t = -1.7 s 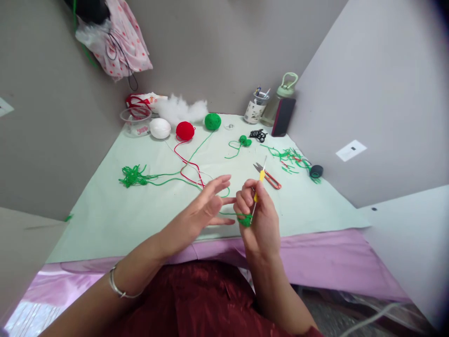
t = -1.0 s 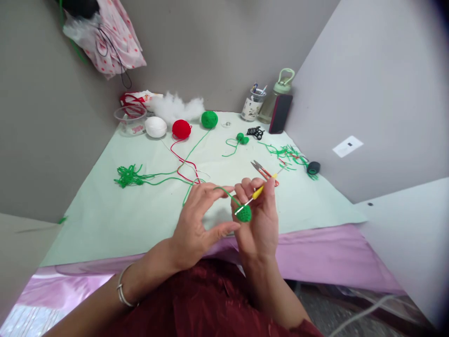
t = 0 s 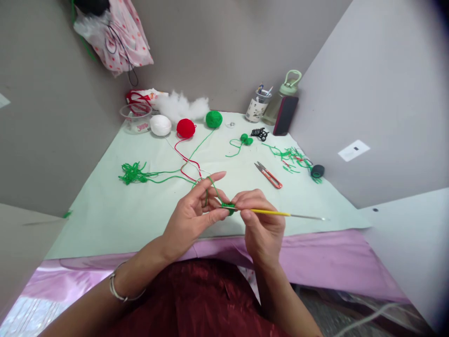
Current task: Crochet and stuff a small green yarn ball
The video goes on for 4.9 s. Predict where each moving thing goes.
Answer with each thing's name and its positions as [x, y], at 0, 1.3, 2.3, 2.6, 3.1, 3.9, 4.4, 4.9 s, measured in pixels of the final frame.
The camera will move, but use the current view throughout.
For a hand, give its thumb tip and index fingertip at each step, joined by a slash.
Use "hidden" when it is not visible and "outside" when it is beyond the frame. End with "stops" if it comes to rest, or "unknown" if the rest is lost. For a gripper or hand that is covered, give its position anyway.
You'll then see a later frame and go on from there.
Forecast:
yellow-handled crochet hook: [270, 213] [275, 232] [269, 210] [245, 238] [245, 242] [267, 204] [266, 207] [273, 201]
small green crochet piece: [228, 208] [220, 203] [225, 211] hidden hidden [215, 212] [226, 210] [219, 208]
left hand: [231, 210]/[225, 174] [223, 208]/[222, 179] [228, 206]/[231, 185] [228, 206]/[227, 182] [226, 203]/[228, 183] [218, 207]/[234, 188] [228, 212]/[233, 187] [222, 211]/[224, 185]
right hand: [241, 209]/[237, 207] [240, 214]/[229, 212] [246, 203]/[235, 205] [228, 211]/[223, 203] [228, 211]/[223, 202] [248, 200]/[239, 204] [241, 202]/[233, 202] [254, 199]/[240, 203]

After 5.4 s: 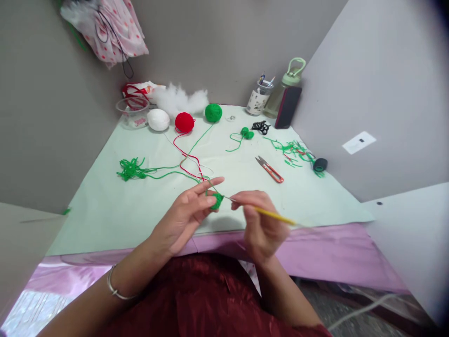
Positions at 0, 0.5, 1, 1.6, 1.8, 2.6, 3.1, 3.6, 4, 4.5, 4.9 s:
yellow-handled crochet hook: [272, 215] [240, 237] [265, 193] [272, 217] [237, 243] [268, 194] [270, 193] [264, 220] [261, 208] [260, 197] [268, 199]
small green crochet piece: [217, 200] [220, 203] [224, 206] [216, 201] [217, 201] [214, 197] [215, 200] [218, 199] [220, 201] [220, 202] [213, 201]
right hand: [241, 204]/[231, 199] [228, 206]/[218, 202] [245, 191]/[236, 193] [239, 207]/[228, 204] [226, 211]/[217, 205] [246, 193]/[236, 193] [248, 192]/[235, 195] [236, 203]/[225, 198] [231, 201]/[222, 197] [238, 192]/[229, 193] [241, 197]/[229, 197]

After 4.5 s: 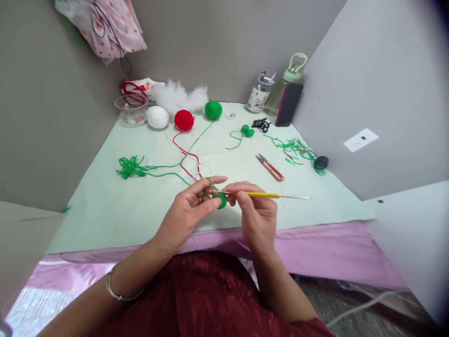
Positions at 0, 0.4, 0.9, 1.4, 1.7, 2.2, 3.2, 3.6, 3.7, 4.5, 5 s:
yellow-handled crochet hook: [261, 195] [269, 197] [271, 194] [278, 194] [267, 192] [276, 202] [277, 209] [274, 208] [273, 208] [279, 197] [280, 198]
small green crochet piece: [220, 200] [214, 199] [218, 198] [213, 193] [218, 200] [217, 198] [220, 201] [225, 205] stops
left hand: [224, 197]/[226, 179] [219, 199]/[222, 179] [220, 196]/[221, 177] [218, 190]/[221, 176] [222, 195]/[222, 180] [220, 193]/[218, 190] [225, 197]/[224, 191] [228, 202]/[222, 171] [227, 203]/[219, 168] [223, 198]/[221, 197] [223, 199]/[222, 199]
right hand: [239, 190]/[230, 191] [242, 195]/[229, 195] [247, 193]/[234, 194] [246, 191]/[237, 190] [246, 189]/[236, 190] [253, 195]/[241, 195] [245, 200]/[235, 199] [245, 200]/[235, 198] [246, 200]/[235, 199] [259, 193]/[248, 196] [258, 195]/[246, 196]

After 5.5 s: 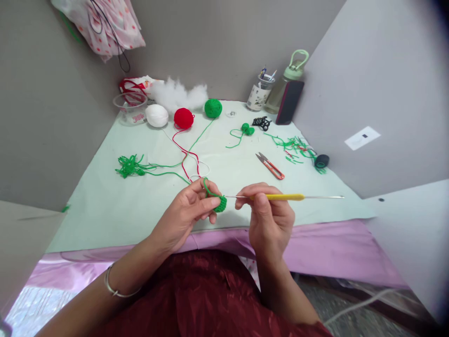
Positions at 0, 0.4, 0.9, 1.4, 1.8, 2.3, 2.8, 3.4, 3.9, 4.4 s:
yellow-handled crochet hook: [281, 198] [281, 198] [283, 214] [278, 235] [280, 225] [293, 214] [287, 211] [281, 221] [282, 229] [277, 205]
small green crochet piece: [220, 204] [220, 204] [219, 204] [222, 205] [229, 210] [222, 202] stops
left hand: [225, 198]/[219, 197] [224, 198]/[220, 198] [223, 198]/[220, 199] [225, 201]/[223, 198] [231, 207]/[227, 192] [225, 195]/[222, 192] [226, 196]/[223, 193] [226, 199]/[223, 196] [227, 203]/[227, 196] [225, 200]/[224, 197]
right hand: [258, 194]/[246, 196] [257, 194]/[245, 196] [249, 203]/[238, 203] [242, 214]/[232, 208] [250, 206]/[238, 200] [264, 202]/[249, 198] [259, 200]/[245, 197] [246, 205]/[236, 202] [248, 209]/[237, 202] [249, 197]/[238, 196]

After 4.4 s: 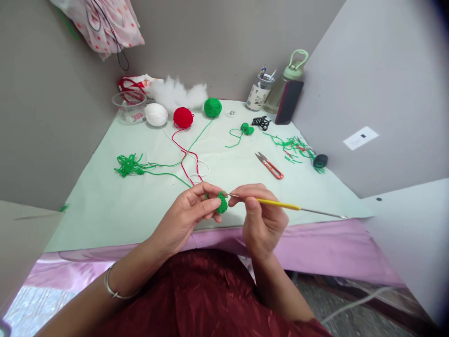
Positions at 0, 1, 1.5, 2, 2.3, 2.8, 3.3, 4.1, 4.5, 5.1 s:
yellow-handled crochet hook: [276, 204] [270, 199] [267, 194] [257, 196] [249, 190] [249, 192] [254, 190] [263, 188] [268, 205] [263, 229]
small green crochet piece: [222, 203] [224, 203] [224, 204] [228, 198] [224, 197] [230, 203] [243, 207] [239, 198] [229, 196] [231, 197]
left hand: [225, 199]/[223, 196] [226, 201]/[220, 193] [227, 201]/[221, 196] [218, 193]/[220, 177] [216, 198]/[216, 176] [228, 205]/[224, 177] [155, 167]/[154, 154] [214, 187]/[219, 204] [233, 198]/[228, 168] [238, 200]/[229, 173]
right hand: [249, 197]/[238, 195] [248, 193]/[236, 193] [245, 191]/[235, 193] [235, 192]/[230, 188] [232, 188]/[227, 185] [232, 191]/[230, 187] [243, 192]/[240, 193] [242, 185]/[241, 184] [235, 193]/[234, 187] [238, 199]/[238, 191]

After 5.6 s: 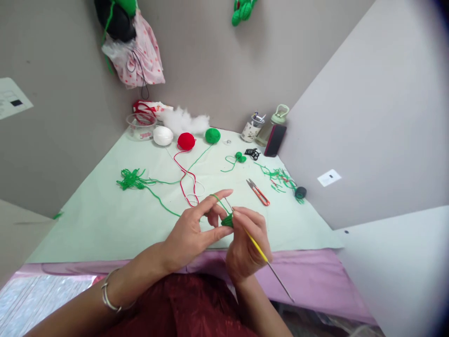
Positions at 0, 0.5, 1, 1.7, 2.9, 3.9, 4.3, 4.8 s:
yellow-handled crochet hook: [257, 247] [255, 223] [254, 209] [256, 230] [255, 216] [253, 224] [250, 212] [249, 242]
small green crochet piece: [228, 222] [218, 220] [213, 214] [208, 215] [209, 218] [207, 213] [214, 219] [206, 216]
left hand: [233, 229]/[232, 193] [221, 226]/[218, 182] [217, 216]/[216, 190] [214, 213]/[215, 196] [214, 217]/[215, 198] [212, 210]/[217, 200] [215, 216]/[218, 198] [211, 215]/[212, 197]
right hand: [234, 219]/[236, 214] [234, 214]/[227, 211] [243, 207]/[235, 211] [232, 220]/[225, 215] [236, 212]/[227, 213] [232, 216]/[224, 212] [236, 209]/[226, 211] [228, 228]/[219, 222]

